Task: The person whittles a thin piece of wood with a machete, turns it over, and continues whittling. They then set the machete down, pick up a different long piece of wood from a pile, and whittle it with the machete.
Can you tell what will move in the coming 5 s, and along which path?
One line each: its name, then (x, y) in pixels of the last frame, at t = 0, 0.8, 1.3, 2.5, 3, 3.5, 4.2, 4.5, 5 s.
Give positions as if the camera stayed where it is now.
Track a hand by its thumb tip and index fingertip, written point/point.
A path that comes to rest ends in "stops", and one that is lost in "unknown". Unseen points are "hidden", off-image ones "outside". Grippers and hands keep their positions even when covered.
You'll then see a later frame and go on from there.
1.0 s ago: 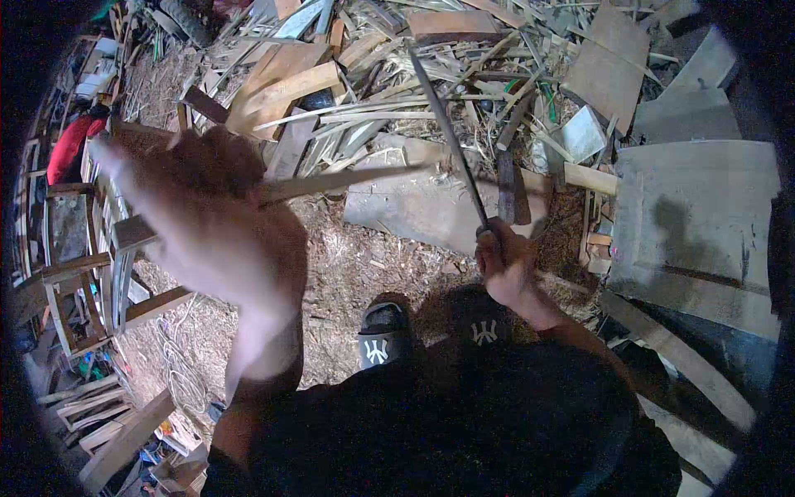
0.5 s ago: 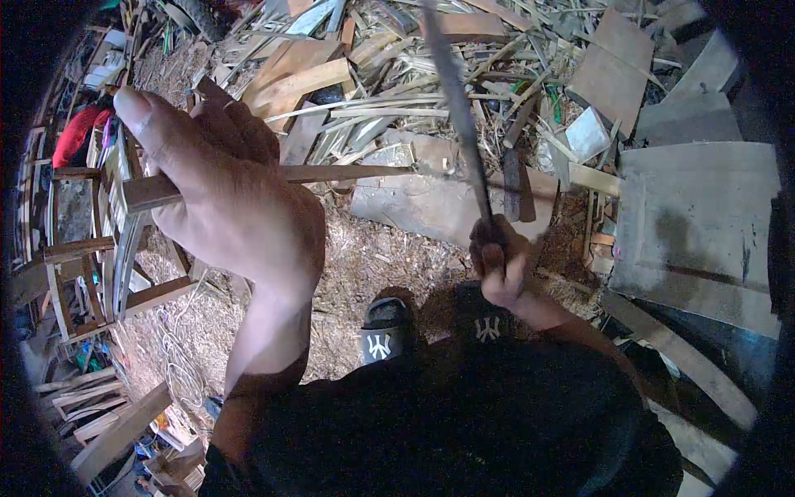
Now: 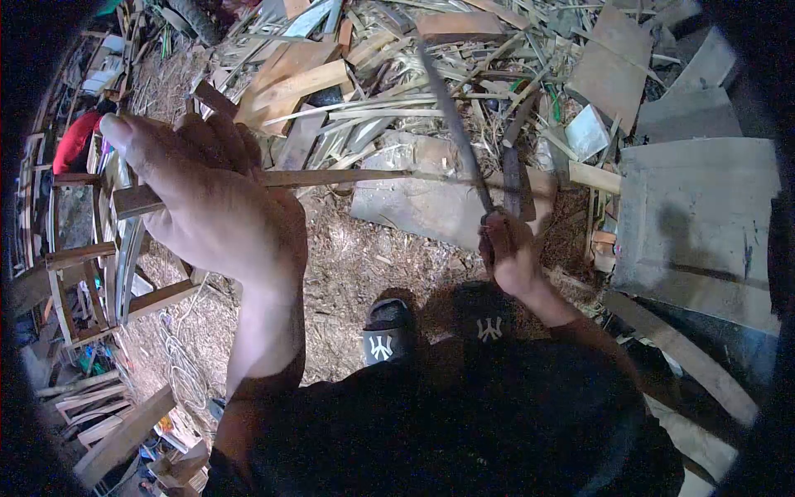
machete with black handle: (465, 149) (427, 212) (426, 213) (423, 215) (440, 210) (441, 213) (454, 175) (424, 224) (427, 217)
long thin wooden strip: (286, 178) (283, 198) (279, 205) (299, 191) (297, 205) (290, 212) (284, 222) (282, 225) (278, 227)
left hand: (143, 132)/(163, 130) (115, 188)/(161, 207) (109, 198)/(164, 213) (99, 284)/(198, 194) (123, 220)/(212, 237) (129, 217)/(198, 243) (114, 257)/(182, 264) (122, 260)/(178, 274) (128, 260)/(176, 273)
right hand: (483, 221)/(478, 234) (449, 249)/(457, 257) (446, 247)/(457, 257) (446, 254)/(455, 255) (456, 237)/(470, 247) (462, 227)/(466, 254) (472, 234)/(475, 256) (450, 259)/(457, 268) (449, 253)/(464, 263)

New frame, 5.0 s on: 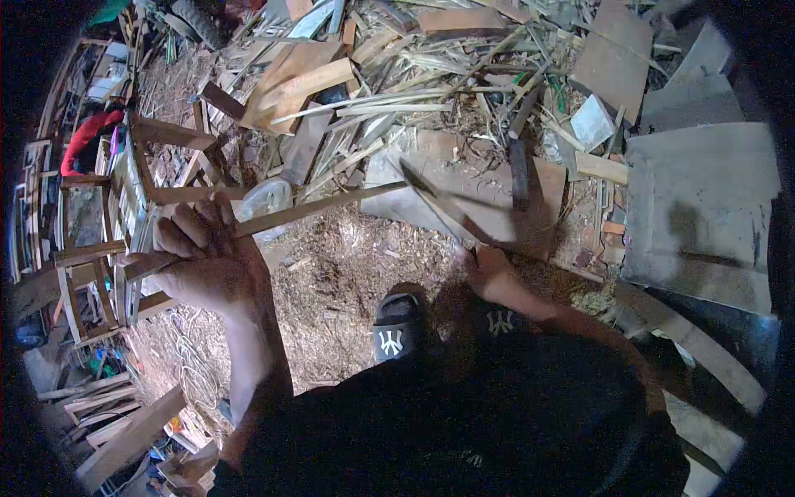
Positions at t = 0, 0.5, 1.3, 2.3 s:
machete with black handle: (436, 210) (482, 142) (488, 156) (488, 156)
long thin wooden strip: (286, 215) (259, 190) (273, 169) (328, 108)
left hand: (137, 247)/(184, 260) (103, 256)/(149, 253) (144, 241)/(160, 241) (191, 178)/(214, 168)
right hand: (458, 245)/(473, 255) (504, 194)/(518, 194) (456, 144)/(436, 98) (515, 57)/(527, 57)

